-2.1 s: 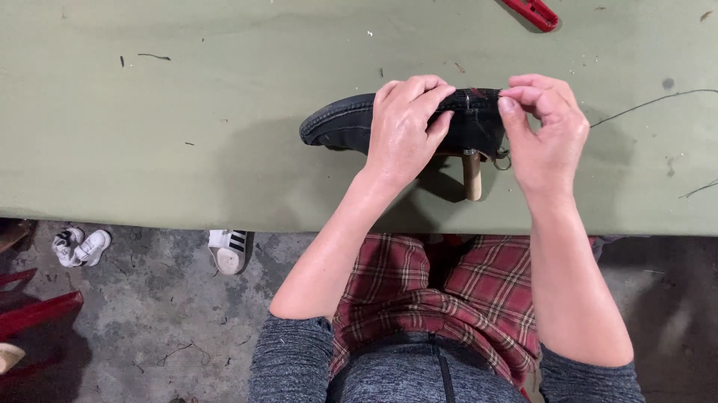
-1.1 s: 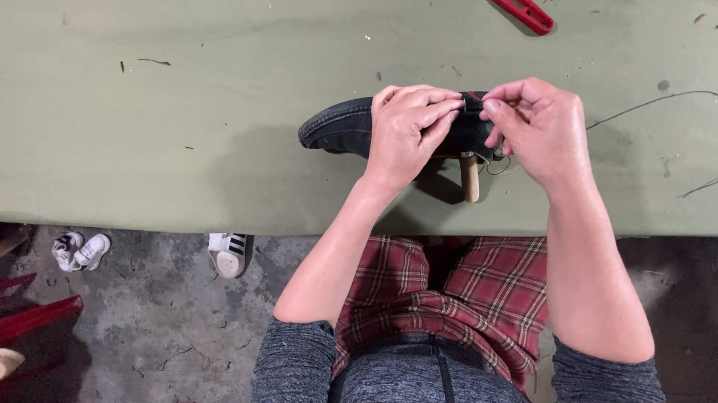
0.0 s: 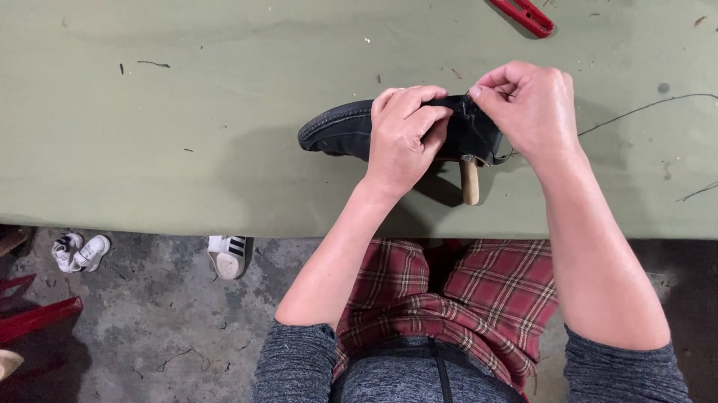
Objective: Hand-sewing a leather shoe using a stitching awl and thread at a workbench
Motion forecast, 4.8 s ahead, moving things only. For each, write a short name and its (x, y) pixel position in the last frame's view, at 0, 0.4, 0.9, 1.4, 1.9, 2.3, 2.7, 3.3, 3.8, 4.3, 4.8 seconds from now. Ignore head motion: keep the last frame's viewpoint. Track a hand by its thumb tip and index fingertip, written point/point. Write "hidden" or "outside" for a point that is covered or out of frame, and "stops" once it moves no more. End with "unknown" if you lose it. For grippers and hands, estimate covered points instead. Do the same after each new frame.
long black sewing thread: (601, 125) (602, 123) (607, 122) (606, 120) (617, 115) (613, 116) (627, 111) (604, 121) (621, 114) (618, 117) (630, 111)
right hand: (477, 90)/(478, 96) (485, 98)/(486, 103) (493, 104)/(492, 110) (483, 124)/(477, 124) (476, 97)/(470, 120) (469, 86)/(468, 106) (484, 80)/(478, 93) (483, 125)/(487, 133) (467, 93)/(464, 116) (461, 78)/(457, 97) (460, 86)/(461, 101)

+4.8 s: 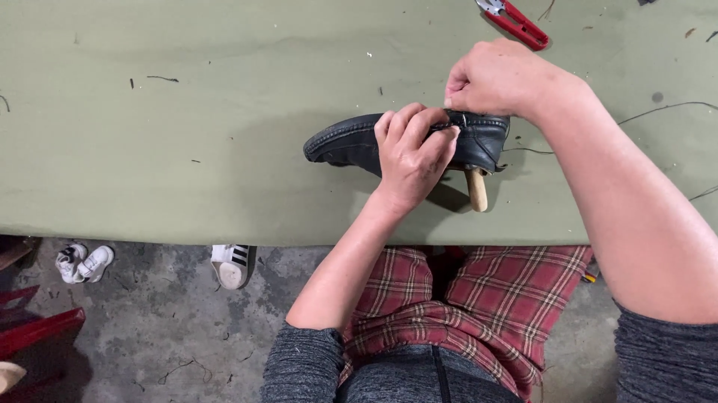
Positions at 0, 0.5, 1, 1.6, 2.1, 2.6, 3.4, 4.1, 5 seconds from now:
long black sewing thread: (625, 121) (616, 124) (618, 123) (622, 121) (617, 123) (603, 129) (598, 132) (617, 123) (630, 120)
left hand: (447, 122)/(450, 134) (445, 119)/(451, 131) (450, 126)/(451, 135) (450, 135)/(451, 138) (448, 129)/(452, 139) (451, 130)/(451, 144) (458, 150)/(457, 147) (442, 144)/(456, 148) (447, 134)/(453, 145)
right hand: (460, 98)/(461, 112) (489, 141)/(498, 148) (471, 112)/(465, 127) (471, 103)/(467, 119) (489, 122)/(492, 130) (488, 143)/(489, 148) (479, 142)/(479, 141) (455, 100)/(465, 117) (493, 117)/(502, 121)

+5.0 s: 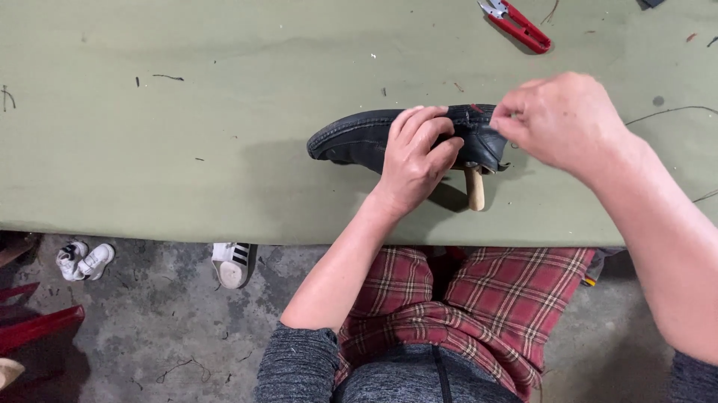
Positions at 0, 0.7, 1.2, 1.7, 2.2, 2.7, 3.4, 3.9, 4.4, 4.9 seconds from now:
long black sewing thread: (632, 122) (622, 124) (646, 117) (606, 132) (620, 124) (607, 123) (601, 123) (621, 120) (640, 117) (646, 117)
right hand: (496, 118)/(505, 122) (456, 102)/(469, 110) (494, 96)/(497, 104) (474, 122)/(476, 136) (454, 96)/(462, 107) (467, 115)/(457, 127) (474, 108)/(462, 116) (459, 98)/(473, 104) (487, 93)/(488, 105) (513, 119)/(514, 125)

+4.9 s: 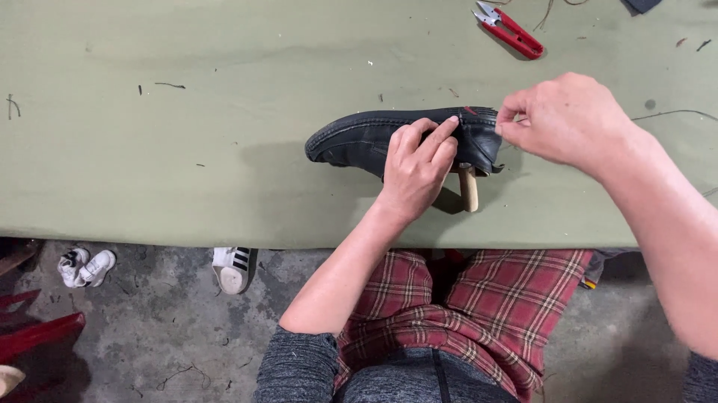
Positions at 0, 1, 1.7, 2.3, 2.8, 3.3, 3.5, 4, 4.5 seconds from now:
long black sewing thread: (637, 119) (597, 120) (619, 116) (607, 119) (602, 120) (591, 123) stops
left hand: (440, 134)/(446, 147) (442, 143)/(451, 149) (443, 129)/(448, 145) (443, 133)/(449, 144) (442, 130)/(448, 143) (455, 137)/(452, 137) (457, 139)/(453, 137) stops
right hand: (508, 122)/(509, 128) (470, 118)/(468, 129) (473, 94)/(471, 108) (483, 113)/(486, 121) (485, 136)/(487, 142) (476, 151)/(490, 159) (482, 148)/(497, 158) (473, 153)/(490, 164) (466, 158)/(487, 168)

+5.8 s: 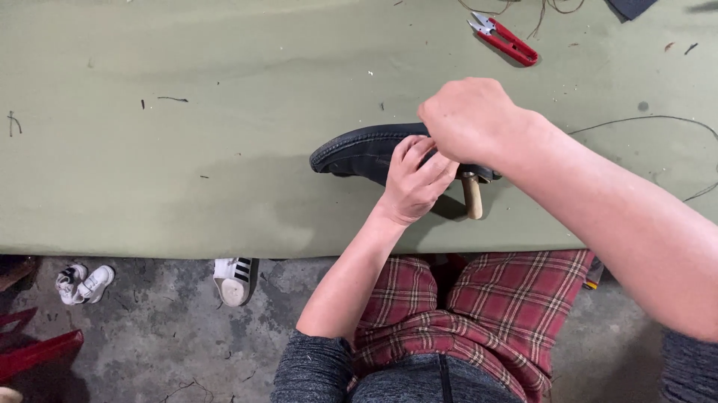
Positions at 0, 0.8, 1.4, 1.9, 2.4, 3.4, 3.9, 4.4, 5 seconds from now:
long black sewing thread: (589, 128) (588, 129) (620, 121) (594, 126) (587, 129) (579, 133) stops
left hand: (454, 159)/(456, 158) (435, 144)/(450, 152) (434, 140)/(445, 156) (453, 146)/(452, 148) (455, 143)/(452, 144) (453, 139)/(451, 146) (462, 140)/(457, 148) (456, 146)/(453, 153) (455, 150)/(460, 150)
right hand: (445, 126)/(452, 135) (461, 124)/(444, 128) (480, 99)/(476, 112) (480, 130)/(489, 142) (474, 156)/(480, 158) (456, 170)/(455, 174) (456, 174)/(450, 179) (456, 174)/(454, 174) (457, 174)/(459, 170)

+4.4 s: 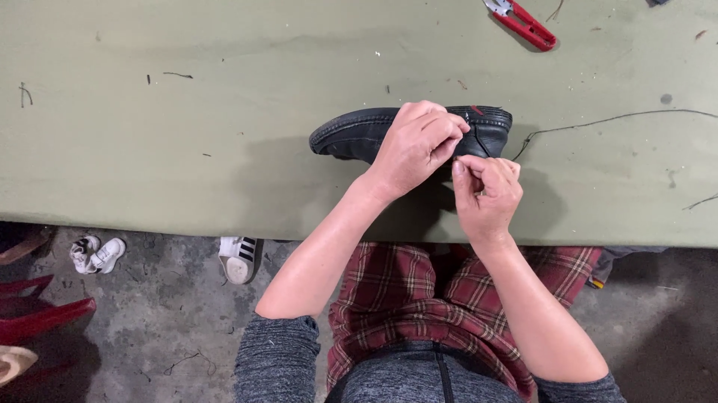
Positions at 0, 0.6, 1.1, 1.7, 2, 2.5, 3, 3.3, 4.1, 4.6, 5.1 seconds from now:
wooden-handled stitching awl: (473, 182) (473, 182) (473, 182) (473, 182) (473, 182) (473, 182) (473, 182) (470, 172) (469, 162) (466, 166) (464, 174)
long black sewing thread: (586, 124) (588, 124) (585, 125) (591, 146) (569, 155) (414, 219) hidden hidden hidden hidden hidden
left hand: (459, 133)/(455, 140) (457, 137)/(463, 137) (460, 135)/(461, 112) (463, 130)/(464, 109) (456, 123)/(461, 117) (458, 123)/(457, 123) (460, 122)/(457, 124) (459, 117)/(457, 121) (455, 99)/(454, 110) (456, 102)/(454, 111) (455, 107)/(454, 116)
right hand: (458, 162)/(457, 162) (459, 162)/(461, 158) (455, 172)/(449, 174) (421, 185)/(417, 189) (394, 203)/(395, 210) (318, 290)/(319, 288) (428, 219)/(438, 219) (455, 180)/(474, 178) (463, 161)/(462, 176) (464, 167)/(454, 169) (459, 177)/(460, 176)

